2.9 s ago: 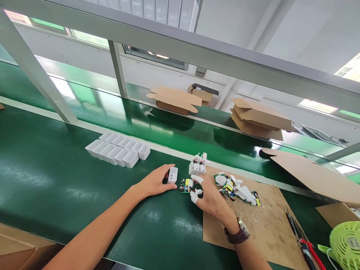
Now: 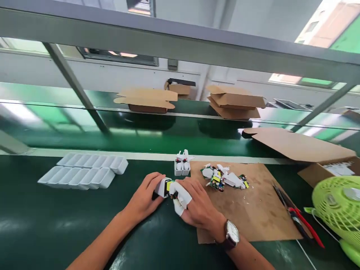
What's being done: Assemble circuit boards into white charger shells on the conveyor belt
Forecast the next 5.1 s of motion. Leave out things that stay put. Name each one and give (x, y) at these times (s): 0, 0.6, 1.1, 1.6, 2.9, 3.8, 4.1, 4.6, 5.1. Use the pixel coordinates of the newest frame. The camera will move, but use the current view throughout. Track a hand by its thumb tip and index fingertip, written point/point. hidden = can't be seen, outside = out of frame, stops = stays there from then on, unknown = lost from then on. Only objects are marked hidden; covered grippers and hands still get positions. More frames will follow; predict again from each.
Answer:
white charger shell: (162, 188) (161, 186) (162, 189) (162, 189) (169, 195) (166, 198) (168, 196) stops
circuit board with plug cap: (172, 189) (169, 189) (169, 190) (169, 189) (169, 197) (163, 192) (160, 194) (162, 194) (162, 192)
left hand: (159, 190)/(164, 176) (159, 190)/(163, 175) (161, 192)/(164, 176) (162, 193)/(165, 176) (166, 204)/(172, 182) (165, 201)/(160, 173) (160, 196)/(160, 185) (160, 196)/(158, 184) (159, 197)/(159, 182)
right hand: (182, 197)/(174, 182) (180, 196)/(172, 182) (180, 197)/(172, 181) (180, 196)/(172, 180) (177, 199)/(171, 184) (172, 202)/(162, 194) (171, 201)/(164, 191) (172, 202)/(171, 185) (172, 202)/(165, 189)

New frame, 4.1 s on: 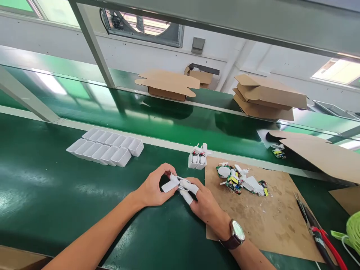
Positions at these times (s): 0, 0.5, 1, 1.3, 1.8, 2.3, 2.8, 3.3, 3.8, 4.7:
white charger shell: (182, 187) (182, 186) (183, 187) (180, 187) (182, 188) (171, 165) (184, 159) stops
circuit board with plug cap: (175, 184) (176, 184) (177, 182) (181, 174) (178, 176) (173, 159) (187, 152) (187, 155) (187, 155) hidden
white charger shell: (136, 148) (136, 148) (136, 148) (136, 148) (136, 148) (136, 148) (136, 148) (142, 146) (167, 172) (166, 171)
circuit board with plug cap: (278, 151) (278, 151) (278, 151) (278, 151) (278, 151) (278, 151) (278, 151) (278, 151) (233, 144) (197, 188)
left hand: (175, 185)/(176, 175) (174, 186)/(174, 174) (173, 186)/(174, 171) (180, 193)/(175, 163) (187, 202)/(184, 170) (172, 172)/(169, 152) (179, 164)/(180, 146) (143, 151)/(142, 155) (169, 177)/(165, 174) (163, 177)/(161, 180)
right hand: (185, 192)/(179, 181) (185, 194)/(187, 177) (185, 193)/(180, 179) (187, 189)/(182, 178) (188, 185)/(180, 178) (185, 191)/(179, 183) (181, 191)/(175, 189) (180, 196)/(172, 191) (228, 150)/(226, 143) (207, 194)/(203, 175)

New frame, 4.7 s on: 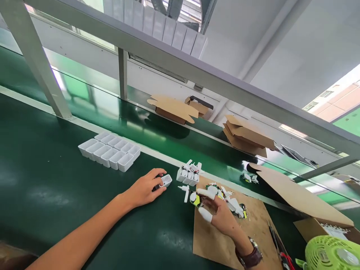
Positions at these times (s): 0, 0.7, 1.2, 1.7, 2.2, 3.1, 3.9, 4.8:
white charger shell: (165, 181) (165, 186) (166, 188) (166, 187) (169, 194) (169, 196) (170, 196) (175, 195)
circuit board with plug cap: (193, 197) (177, 214) (179, 209) (185, 199) (185, 197) (185, 197) (186, 198) (175, 192)
left hand: (162, 186)/(159, 189) (165, 197)/(168, 178) (157, 183)/(169, 175) (165, 197)/(170, 177) (166, 200)/(178, 179) (168, 203)/(180, 181) (171, 204)/(181, 181) (170, 197)/(177, 177)
right hand: (199, 206)/(197, 189) (177, 222)/(174, 197) (186, 219)/(179, 201) (190, 209)/(190, 191) (188, 208)/(189, 193) (188, 208)/(189, 191) (188, 208)/(190, 190) (180, 206)/(178, 191)

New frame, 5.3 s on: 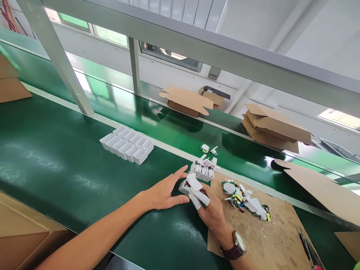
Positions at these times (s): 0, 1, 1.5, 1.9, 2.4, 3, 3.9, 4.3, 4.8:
white charger shell: (188, 189) (188, 190) (193, 193) (193, 194) (183, 170) (189, 167) stops
circuit board with plug cap: (192, 182) (187, 186) (193, 182) (193, 185) (191, 164) (194, 159) (194, 159) (194, 159) hidden
white charger shell: (141, 156) (141, 156) (141, 156) (141, 156) (141, 156) (141, 156) (141, 156) (155, 165) (175, 178)
circuit board with plug cap: (208, 149) (208, 149) (208, 149) (208, 149) (208, 149) (208, 149) (203, 198) (191, 205) (191, 205)
left hand: (187, 199)/(187, 166) (182, 183)/(187, 170) (188, 214)/(193, 174) (189, 202)/(196, 178) (181, 174)/(178, 157) (182, 152)/(184, 145) (183, 184)/(185, 168) (154, 162)/(158, 153) (168, 183)/(169, 184)
right hand: (193, 196)/(189, 185) (192, 199)/(188, 186) (198, 190)/(188, 184) (198, 189)/(185, 184) (187, 205)/(183, 188) (178, 214)/(176, 206) (198, 198)/(207, 181) (186, 205)/(186, 185) (178, 218)/(172, 205)

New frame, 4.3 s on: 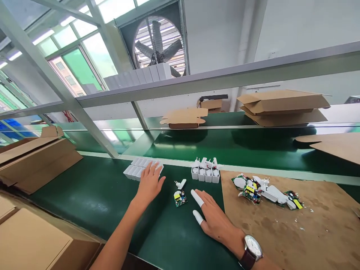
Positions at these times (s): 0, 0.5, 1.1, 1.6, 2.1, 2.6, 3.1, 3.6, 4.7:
white charger shell: (165, 180) (183, 187) (181, 185) (181, 186) (181, 187) (187, 191) (188, 193) (188, 192) (197, 195)
circuit board with plug cap: (180, 196) (180, 196) (175, 200) (178, 204) (181, 205) (187, 186) (189, 187) (187, 185) (181, 188)
left hand: (163, 178)/(164, 170) (178, 193)/(179, 194) (182, 191)/(178, 192) (175, 187)/(181, 188) (185, 197)/(182, 176) (188, 196)/(187, 176) (188, 196)/(190, 178) (188, 196)/(190, 178) (192, 205)/(188, 176)
right hand: (198, 209)/(191, 190) (190, 222)/(180, 209) (198, 210)/(194, 209) (195, 215)/(196, 215) (204, 215)/(190, 197) (205, 202)/(199, 187) (204, 203)/(198, 186) (203, 202)/(197, 185) (203, 203)/(195, 191)

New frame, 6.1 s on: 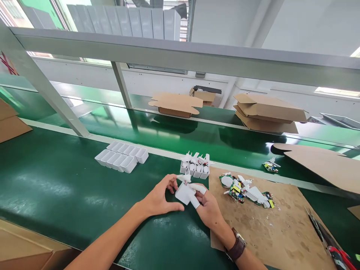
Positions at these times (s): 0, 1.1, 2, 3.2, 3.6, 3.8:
white charger shell: (191, 170) (191, 170) (192, 144) (170, 143) stops
white charger shell: (184, 168) (184, 168) (186, 143) (166, 141) stops
white charger shell: (184, 194) (170, 166) (181, 141) (160, 140) stops
circuit board with plug cap: (186, 180) (169, 159) (182, 137) hidden hidden hidden
white charger shell: (142, 156) (142, 156) (142, 156) (166, 168) (169, 178) (168, 180)
circuit board with plug cap: (271, 167) (271, 167) (271, 167) (229, 158) (170, 196) (170, 193)
pair of assembled white chargers: (201, 170) (201, 170) (200, 143) (178, 142) stops
left hand: (183, 204)/(179, 180) (173, 173)/(171, 157) (182, 146)/(180, 135) (165, 171)/(161, 175) (172, 184)/(169, 185) (173, 188)/(169, 186)
right hand: (190, 194)/(186, 185) (204, 183)/(206, 171) (201, 147)/(201, 139) (229, 158)/(222, 149) (190, 186)/(184, 175) (190, 193)/(186, 175)

